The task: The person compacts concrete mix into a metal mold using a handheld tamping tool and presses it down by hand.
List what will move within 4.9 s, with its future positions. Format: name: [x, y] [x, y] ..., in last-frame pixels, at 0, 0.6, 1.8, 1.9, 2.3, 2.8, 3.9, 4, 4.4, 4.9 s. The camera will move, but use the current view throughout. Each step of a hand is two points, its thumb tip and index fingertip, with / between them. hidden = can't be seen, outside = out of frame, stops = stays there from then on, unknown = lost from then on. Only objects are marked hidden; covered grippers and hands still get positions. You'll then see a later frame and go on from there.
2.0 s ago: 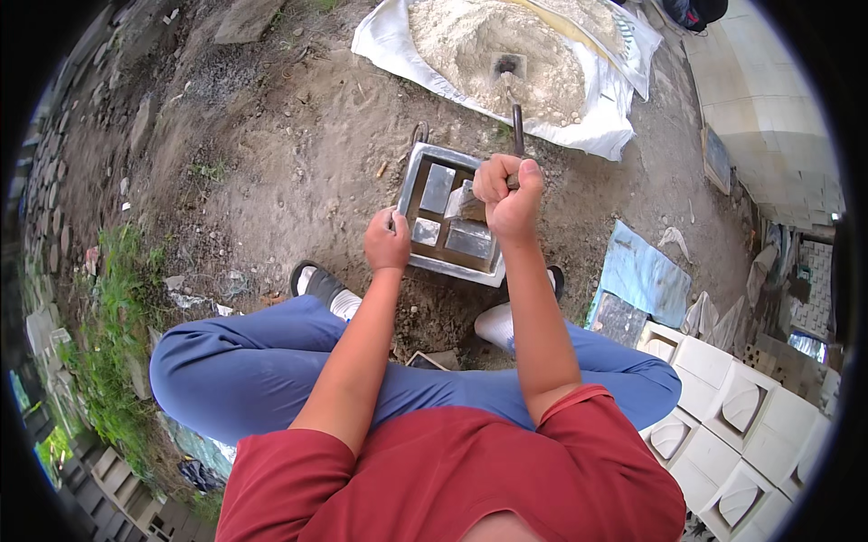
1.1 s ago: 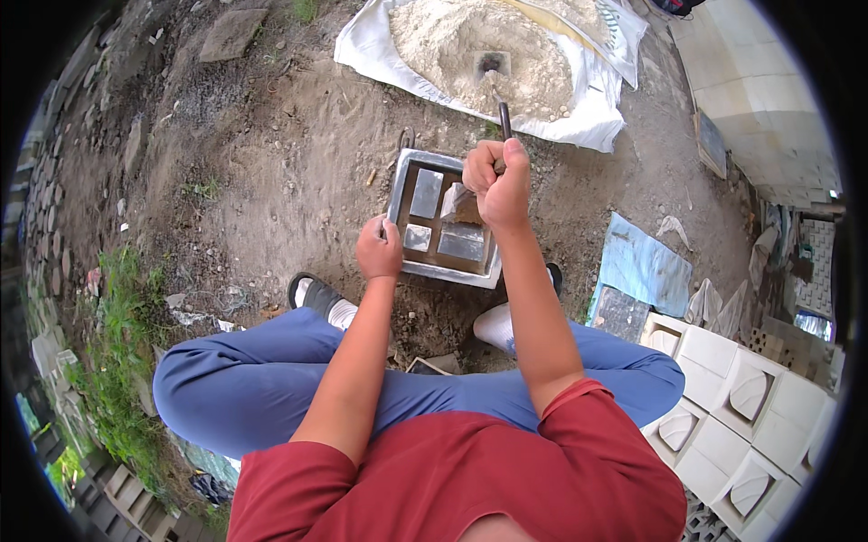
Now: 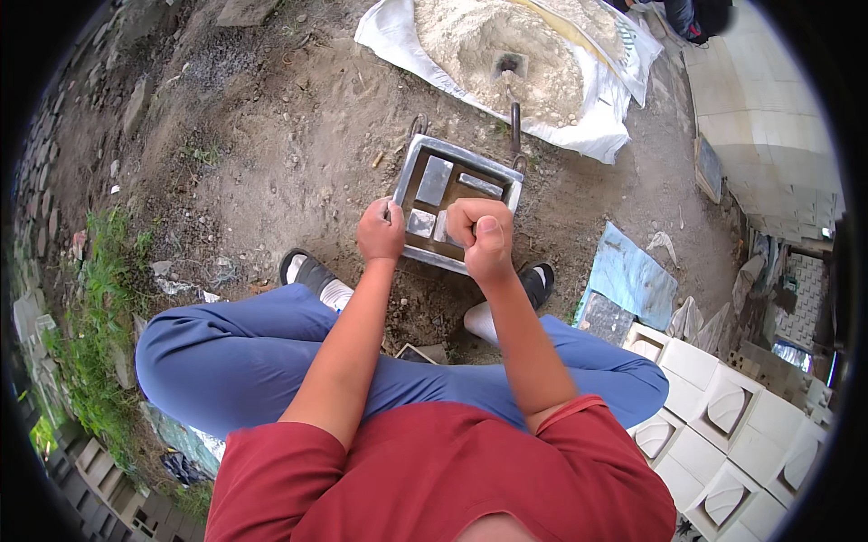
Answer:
metal tamping tool with flat blade: [452, 228] [484, 240] [465, 238] [462, 238] [471, 241] [471, 240] [477, 195] [475, 195] [488, 186] [480, 194]
right hand: [482, 215]/[473, 239] [486, 235]/[479, 244] [533, 238]/[507, 253] [533, 232]/[507, 248] [543, 241]/[516, 253] [544, 237]/[517, 253] [528, 193]/[505, 208] [511, 185]/[499, 200] [527, 152]/[522, 189] [512, 175]/[507, 204]

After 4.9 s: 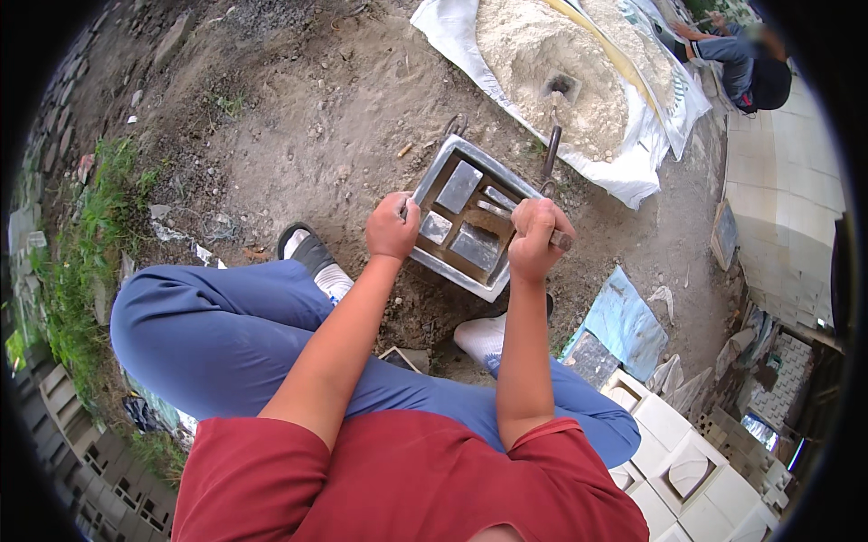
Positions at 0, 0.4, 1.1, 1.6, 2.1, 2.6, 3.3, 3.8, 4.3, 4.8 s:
right hand: [543, 203]/[530, 231] [534, 178]/[528, 211] [522, 194]/[513, 221] [526, 202]/[520, 228] [538, 193]/[528, 222] [528, 197]/[518, 224] [549, 200]/[538, 232] [546, 201]/[535, 235] [541, 200]/[527, 228] [543, 207]/[529, 236]

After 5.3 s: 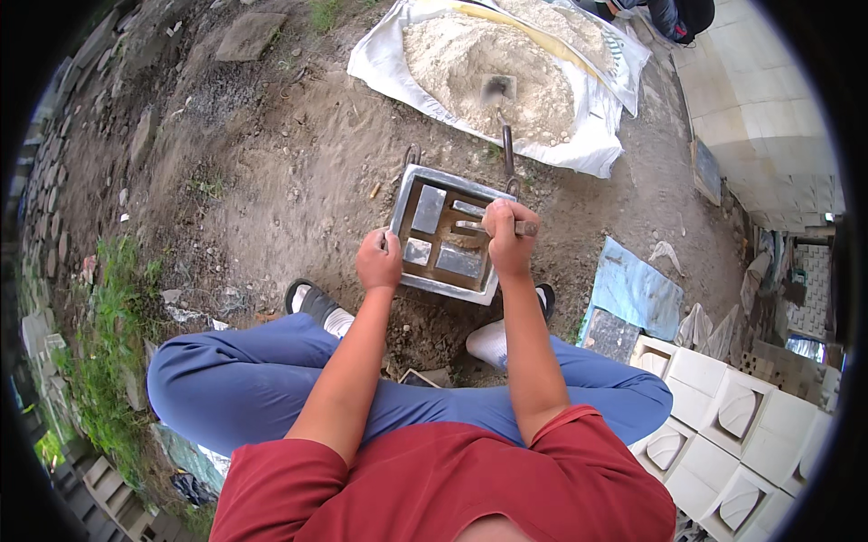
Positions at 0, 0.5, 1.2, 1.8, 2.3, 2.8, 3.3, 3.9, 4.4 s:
metal tamping tool with flat blade: [479, 226] [481, 217] [474, 220] [472, 220] [470, 223] [472, 222] [594, 226] [638, 229] [645, 230]
left hand: [390, 233]/[389, 232] [387, 235]/[388, 233] [391, 231]/[390, 231] [389, 231]/[389, 231] [390, 232]/[389, 231] [389, 231]/[388, 230] [395, 226]/[375, 209] [476, 263]/[458, 253] [476, 251]/[458, 236]
right hand: [499, 201]/[497, 230] [496, 197]/[496, 224] [483, 195]/[483, 217] [487, 194]/[488, 223] [487, 194]/[489, 225] [489, 195]/[488, 223] [657, 199]/[642, 242] [656, 161]/[665, 207] [670, 161]/[675, 208]

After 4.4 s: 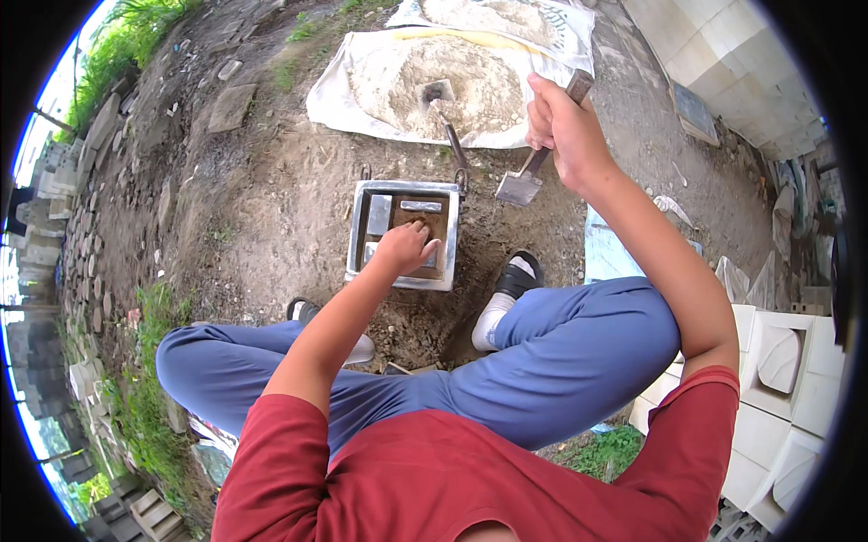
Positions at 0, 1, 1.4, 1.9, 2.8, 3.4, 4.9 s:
metal tamping tool with flat blade: [537, 159] [537, 160] [538, 159] [534, 159] [534, 157] [535, 159] [505, 142]
left hand: [438, 245]/[423, 236] [445, 236]/[419, 238] [432, 234]/[412, 216] [435, 244]/[430, 224] [418, 224]/[415, 221] [433, 246]/[424, 231] [443, 249]/[434, 248]
right hand: [531, 79]/[561, 122] [522, 85]/[557, 125] [521, 89]/[552, 127] [515, 90]/[552, 126] [515, 90]/[551, 128] [517, 92]/[547, 127] [498, 66]/[531, 100]

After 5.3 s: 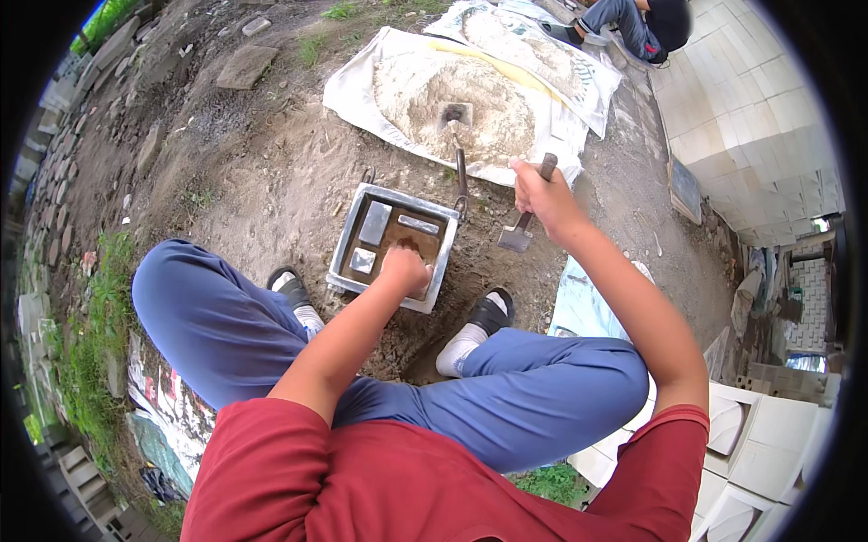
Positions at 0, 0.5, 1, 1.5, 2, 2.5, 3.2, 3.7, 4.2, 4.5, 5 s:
metal tamping tool with flat blade: [526, 213] [507, 211] [491, 205] [484, 200] stops
left hand: [429, 268]/[410, 262] [427, 271]/[410, 249] [429, 274]/[411, 253] [406, 262]/[400, 256] [369, 244]/[358, 213] [371, 245]/[357, 213] [369, 247]/[356, 216] [360, 243]/[353, 216] [372, 251]/[368, 220] stops
right hand: [513, 161]/[530, 192] [507, 162]/[509, 181] [492, 160]/[491, 175] [416, 221]/[434, 173] [402, 277]/[396, 237] [394, 278]/[401, 240] [373, 265]/[396, 241] [385, 261]/[402, 249] [389, 264]/[416, 250] [395, 266]/[424, 264] [394, 262]/[425, 251]

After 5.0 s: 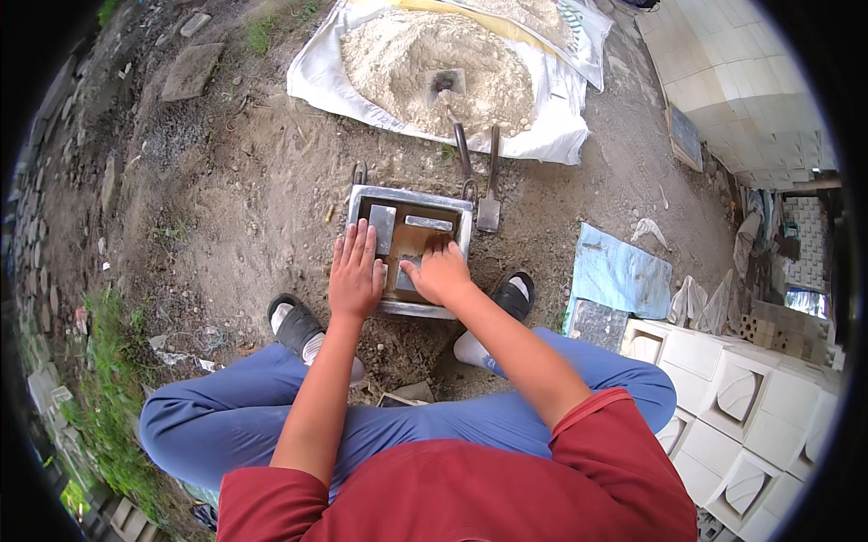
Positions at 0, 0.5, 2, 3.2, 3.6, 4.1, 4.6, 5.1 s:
left hand: [379, 262]/[370, 226] [364, 259]/[350, 224] [359, 259]/[349, 229] [357, 257]/[339, 229] [360, 258]/[342, 231] [354, 247]/[332, 227] [420, 243]/[397, 196] [422, 245]/[400, 199]
right hand: [404, 264]/[433, 243] [380, 266]/[406, 234] [415, 261]/[424, 253] [396, 291]/[402, 243] [397, 298]/[420, 237] [421, 290]/[419, 268] [457, 218]/[452, 209] [479, 162]/[491, 162]

